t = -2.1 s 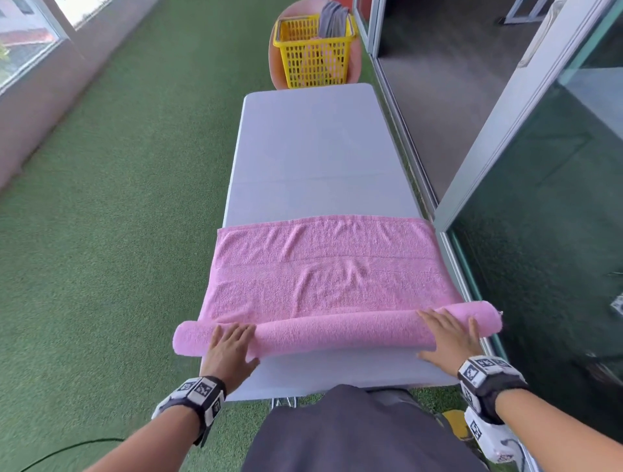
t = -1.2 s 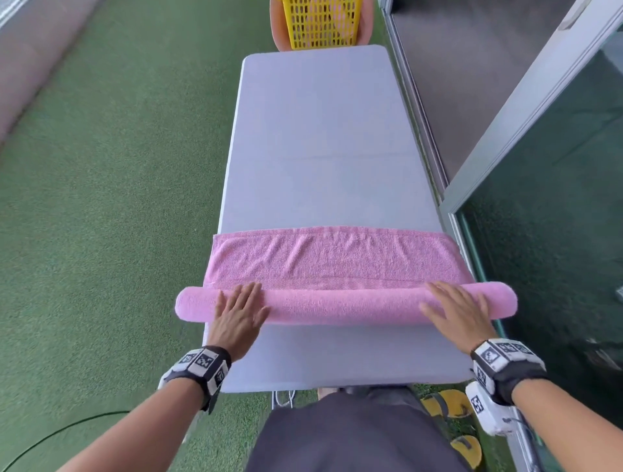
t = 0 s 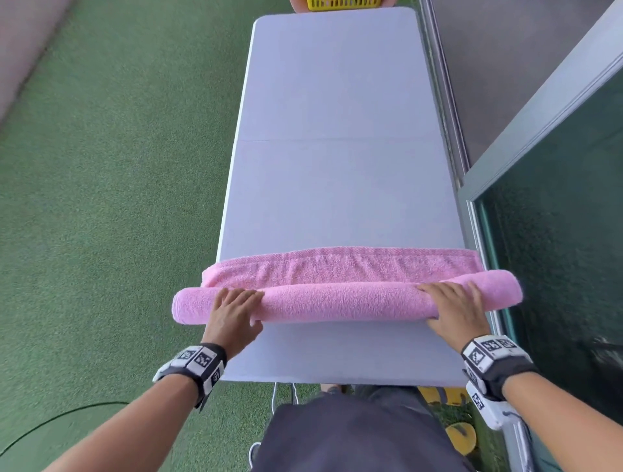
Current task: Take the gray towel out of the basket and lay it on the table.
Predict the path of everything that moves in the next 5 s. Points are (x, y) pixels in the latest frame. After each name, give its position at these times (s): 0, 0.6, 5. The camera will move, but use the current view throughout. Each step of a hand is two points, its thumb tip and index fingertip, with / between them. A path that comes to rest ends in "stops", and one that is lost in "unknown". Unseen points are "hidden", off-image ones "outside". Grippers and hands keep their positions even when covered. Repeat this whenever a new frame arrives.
pink towel: (346, 297) (346, 251) hidden
left hand: (259, 326)/(261, 298) (248, 265)/(246, 242) unknown
right hand: (428, 326)/(420, 292) (424, 265)/(424, 229) unknown

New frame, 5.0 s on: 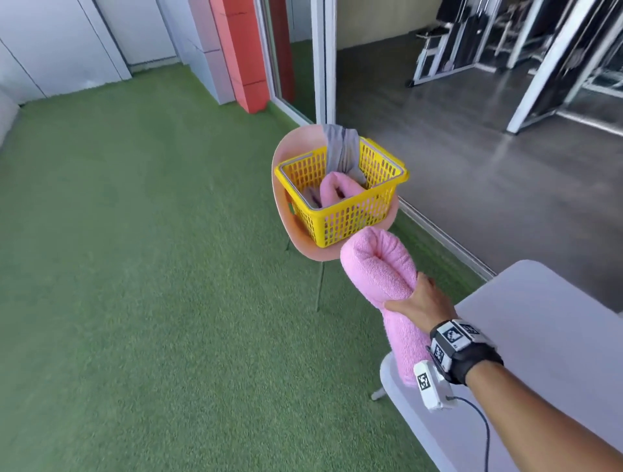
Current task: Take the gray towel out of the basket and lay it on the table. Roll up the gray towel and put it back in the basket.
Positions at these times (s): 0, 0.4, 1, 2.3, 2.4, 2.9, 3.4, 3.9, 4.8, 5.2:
gray towel: (342, 151) (342, 151) (342, 151) (352, 138) (358, 127) (376, 95) (380, 174) (355, 225) (287, 189) (269, 182)

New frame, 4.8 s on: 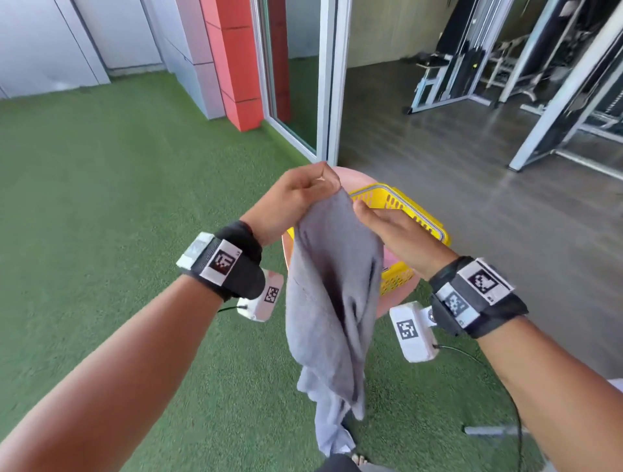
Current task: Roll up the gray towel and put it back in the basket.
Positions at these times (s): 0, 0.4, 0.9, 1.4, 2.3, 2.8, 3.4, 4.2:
gray towel: (333, 302) (303, 288) (305, 304) (308, 309) (269, 306) (270, 305) (300, 313) (281, 310)
left hand: (338, 188)/(337, 195) (341, 167)/(332, 177) (311, 211)/(310, 226) (316, 210)/(311, 236) (297, 188)/(290, 212) (276, 179)/(282, 200) (310, 226)/(307, 250) (292, 199)/(291, 224)
right hand: (350, 204)/(339, 222) (326, 182)/(330, 205) (309, 195)/(305, 201) (320, 198)/(319, 218) (292, 198)/(289, 195) (298, 221)/(307, 244) (311, 194)/(307, 209) (303, 210)/(309, 232)

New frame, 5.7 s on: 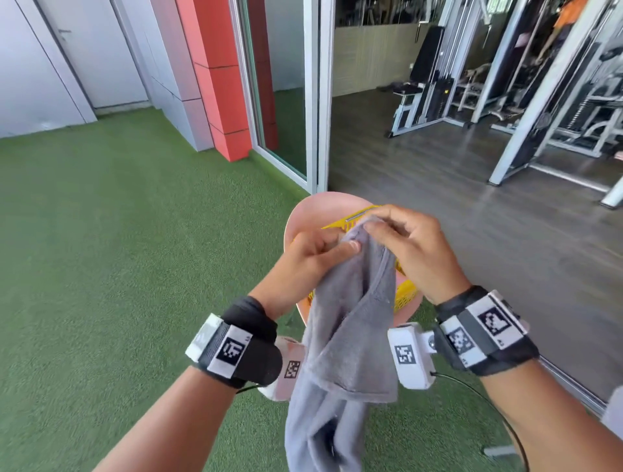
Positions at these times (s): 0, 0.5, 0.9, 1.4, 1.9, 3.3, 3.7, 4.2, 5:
gray towel: (346, 346) (334, 335) (339, 325) (333, 332) (339, 325) (330, 341) (340, 349) (384, 343) (499, 343)
left hand: (359, 245)/(341, 263) (343, 223)/(344, 251) (333, 208)/(336, 237) (345, 216)/(334, 238) (348, 217)/(354, 228) (351, 232)/(340, 246) (365, 240)/(360, 253) (408, 270)/(407, 275) (445, 317)/(457, 315)
right hand: (369, 221)/(359, 225) (351, 234)/(347, 247) (359, 228)/(358, 235) (374, 231)/(367, 230) (348, 208)/(344, 209) (341, 203)/(338, 203) (357, 220)/(354, 222) (403, 256)/(394, 257) outside

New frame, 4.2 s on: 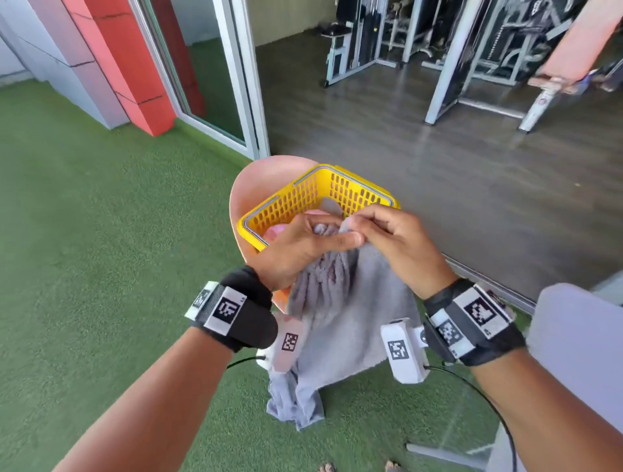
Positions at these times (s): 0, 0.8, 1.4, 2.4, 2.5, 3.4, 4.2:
gray towel: (346, 316) (423, 283) (580, 412) (595, 410) (614, 420) outside outside
left hand: (359, 236)/(359, 240) (401, 269)/(412, 265) outside outside outside outside outside
right hand: (352, 222)/(342, 225) (579, 202)/(579, 202) outside outside outside outside unknown

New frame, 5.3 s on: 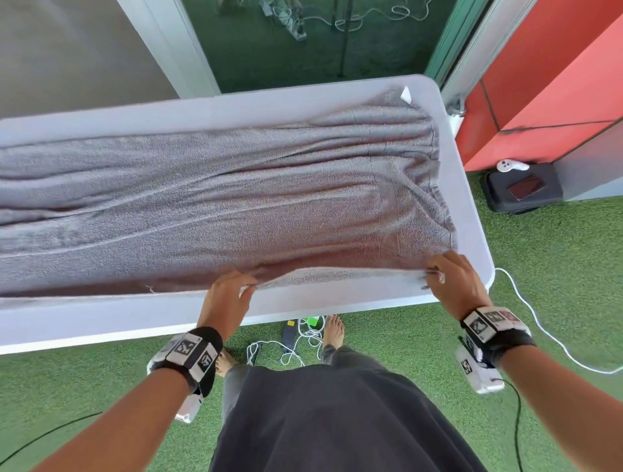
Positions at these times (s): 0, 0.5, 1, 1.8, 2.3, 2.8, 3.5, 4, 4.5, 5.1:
gray towel: (229, 209) (225, 220) (199, 224) (148, 225) (147, 233) (111, 220) (111, 220) (111, 220) (111, 220) (121, 228)
left hand: (251, 288)/(255, 283) (257, 326)/(266, 317) (63, 329)/(76, 312) outside outside unknown
right hand: (433, 275)/(429, 270) (415, 333)/(407, 328) (149, 324)/(146, 319) (99, 335)/(97, 334) (111, 358)/(110, 373) unknown

